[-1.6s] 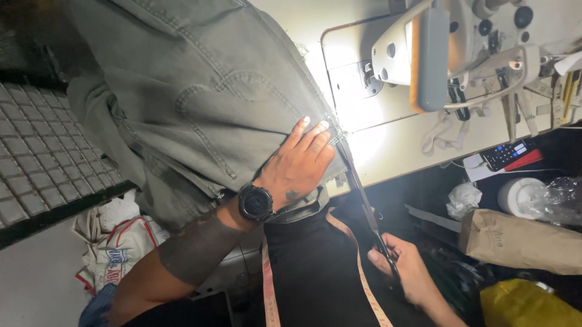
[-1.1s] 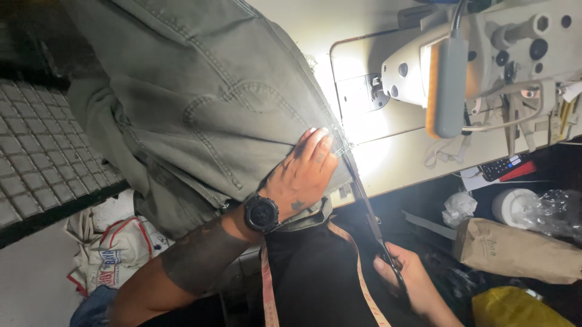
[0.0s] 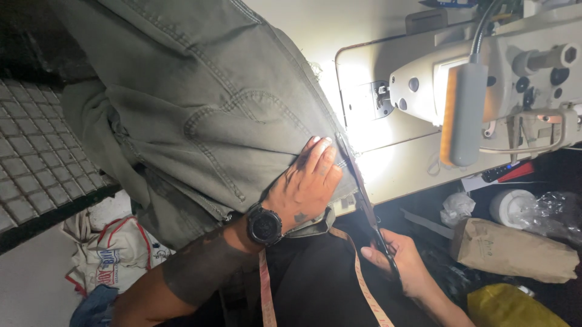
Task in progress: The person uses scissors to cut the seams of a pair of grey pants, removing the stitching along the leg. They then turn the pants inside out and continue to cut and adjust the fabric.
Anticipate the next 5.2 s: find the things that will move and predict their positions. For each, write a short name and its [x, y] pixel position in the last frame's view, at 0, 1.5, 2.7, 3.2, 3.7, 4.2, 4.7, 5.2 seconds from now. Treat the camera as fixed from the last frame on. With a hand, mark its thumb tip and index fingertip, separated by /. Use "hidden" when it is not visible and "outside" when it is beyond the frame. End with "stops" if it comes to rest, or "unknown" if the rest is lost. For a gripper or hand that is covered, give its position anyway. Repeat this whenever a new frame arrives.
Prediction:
grey pants: [216, 118] [210, 114] [219, 126] [231, 123] [236, 134] [245, 134] [239, 123] [237, 125]
black-handled scissors: [370, 213] [370, 204] [364, 190] [365, 190] [364, 187] [367, 190] [366, 187] [363, 181]
left hand: [329, 169]/[329, 175] [325, 164]/[326, 172] [310, 87]/[317, 68] [313, 83]/[311, 89] [319, 104]/[306, 95] [317, 107]/[316, 92] [299, 77]/[296, 70] [297, 79]/[298, 71]
right hand: [361, 248]/[377, 255] [368, 235]/[375, 245] [358, 222]/[377, 232] [358, 225]/[379, 233] [361, 225]/[382, 234] [363, 224]/[382, 233] [367, 220]/[389, 229] [364, 210]/[383, 224]

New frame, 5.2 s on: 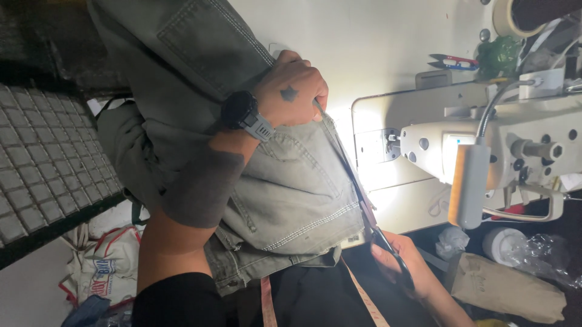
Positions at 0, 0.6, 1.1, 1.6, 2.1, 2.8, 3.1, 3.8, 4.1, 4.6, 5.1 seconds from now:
grey pants: [256, 159] [256, 160] [256, 161] [255, 160] [252, 159] [247, 153] [248, 152] [246, 151] [244, 146] stops
black-handled scissors: [369, 218] [368, 215] [368, 214] [367, 212] [362, 199] [364, 199] [363, 192] [360, 188] [355, 175] [354, 172] [345, 152]
left hand: [315, 122]/[317, 115] [314, 123]/[318, 115] [316, 122]/[318, 114] [317, 124]/[318, 115] [312, 109]/[323, 99] [297, 89]/[310, 87] [299, 93]/[310, 86] [301, 92]/[307, 80] [296, 94]/[300, 72] [292, 97]/[301, 61] [292, 103]/[306, 39]
right hand: [370, 247]/[386, 261] [368, 248]/[387, 259] [371, 245]/[383, 261] [364, 249]/[381, 259] [363, 232]/[382, 247] [365, 235]/[389, 243] [364, 225]/[381, 240] [357, 221]/[378, 231] [358, 207]/[380, 217] [353, 205]/[377, 213] [351, 186]/[373, 200]

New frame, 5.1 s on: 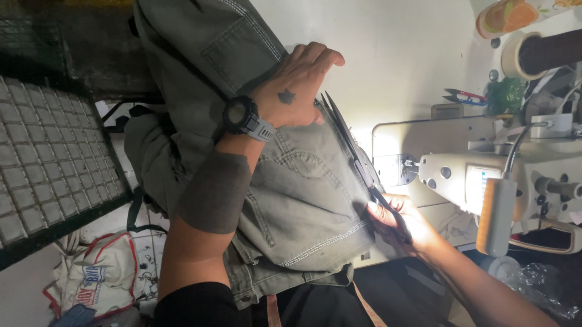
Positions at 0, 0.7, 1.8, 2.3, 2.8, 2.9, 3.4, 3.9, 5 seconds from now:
grey pants: [268, 159] [267, 160] [315, 205] [299, 215] [304, 226] [304, 227] [311, 232] [312, 231] [306, 231]
black-handled scissors: [366, 174] [413, 251] [481, 205] stops
thin grey fabric strip: hidden [374, 158] [431, 239] hidden hidden hidden hidden hidden hidden
left hand: [317, 124]/[338, 68] [318, 121]/[344, 82] [354, 246]/[369, 231] [379, 279]/[381, 267] [373, 268]/[369, 270] [369, 263]/[366, 262] [364, 257]/[356, 249] [385, 264]/[386, 256] [345, 310]/[344, 304]
right hand: [369, 207]/[388, 221] [414, 290]/[431, 299] [425, 266]/[448, 270] [369, 240]/[379, 238] [385, 244]/[385, 241] [391, 246]/[389, 242] [391, 268]/[386, 263] [390, 277]/[384, 273] [378, 265]/[375, 261]

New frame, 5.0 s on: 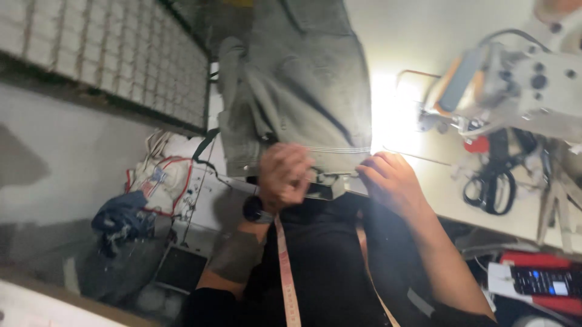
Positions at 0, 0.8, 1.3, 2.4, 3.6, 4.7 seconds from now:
grey pants: [305, 95] [280, 104] [292, 99] [292, 97] [300, 104] [308, 157]
left hand: [313, 173]/[313, 163] [220, 141]/[184, 117] [312, 179]/[324, 147] [302, 146]/[306, 139] [269, 164]/[264, 140] [9, 89]/[61, 84]
right hand: [360, 173]/[359, 170] [363, 179]/[363, 178] [331, 160]/[333, 141] [317, 166]/[314, 152] [357, 188]/[358, 173] [486, 185]/[479, 181]

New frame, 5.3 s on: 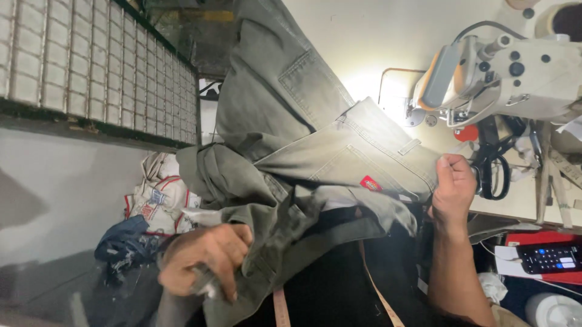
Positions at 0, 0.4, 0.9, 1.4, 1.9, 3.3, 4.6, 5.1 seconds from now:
grey pants: [296, 159] [299, 157] [307, 137] [304, 136] [306, 143] [298, 130] [247, 118] [267, 154]
left hand: [215, 290]/[231, 302] [204, 172]/[228, 169] [203, 84]/[205, 111] [201, 97]/[207, 103] [226, 152]/[223, 134] [187, 100]/[193, 95] [24, 48]/[53, 83] [393, 120]/[398, 124]
right hand: [443, 159]/[440, 164] [408, 278]/[411, 225] [444, 191]/[436, 189] [442, 172]/[444, 173] [434, 198]/[443, 181] [447, 172]/[425, 147] [379, 191]/[387, 163] [390, 182]/[427, 158]

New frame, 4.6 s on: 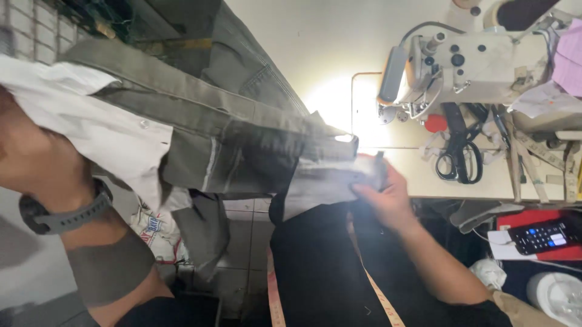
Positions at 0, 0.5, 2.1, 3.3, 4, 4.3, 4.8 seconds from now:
grey pants: [218, 132] [232, 158] [259, 121] [289, 127] [299, 138] [305, 134] [306, 135]
left hand: [5, 90]/[34, 119] [337, 115]/[341, 118] [341, 35]/[331, 10] [281, 169]/[278, 158] [358, 105]/[364, 99] [356, 104]/[359, 92] [328, 91]/[326, 84]
right hand: [353, 186]/[358, 160] [354, 173]/[383, 147] [372, 211]/[374, 218] [370, 146]/[368, 149] [361, 174]/[373, 165] [375, 182]/[380, 188] [372, 191]/[379, 187]

